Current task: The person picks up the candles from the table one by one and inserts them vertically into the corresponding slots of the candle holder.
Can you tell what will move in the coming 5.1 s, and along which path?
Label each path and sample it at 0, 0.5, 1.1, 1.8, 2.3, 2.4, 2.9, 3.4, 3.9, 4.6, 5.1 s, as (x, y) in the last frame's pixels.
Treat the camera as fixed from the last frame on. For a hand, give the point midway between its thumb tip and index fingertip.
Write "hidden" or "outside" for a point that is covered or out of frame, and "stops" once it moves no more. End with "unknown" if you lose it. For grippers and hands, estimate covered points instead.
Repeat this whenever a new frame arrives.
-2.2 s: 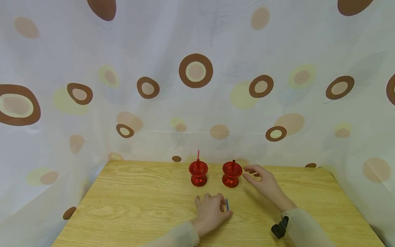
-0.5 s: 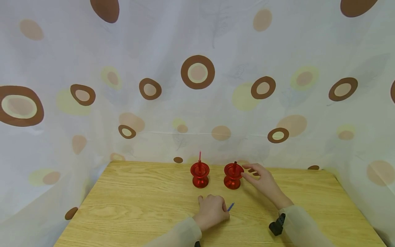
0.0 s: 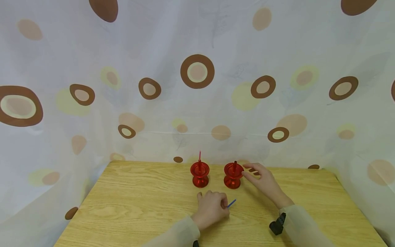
thin blue candle: (231, 203) (231, 202) (231, 195) (231, 182) (232, 175) (233, 174) (234, 169) (232, 162) (233, 157) (234, 152) (234, 150)
left hand: (230, 207) (227, 203) (230, 195) (233, 185) (235, 177) (235, 176) (237, 170) (236, 164) (236, 160) (238, 155) (238, 153)

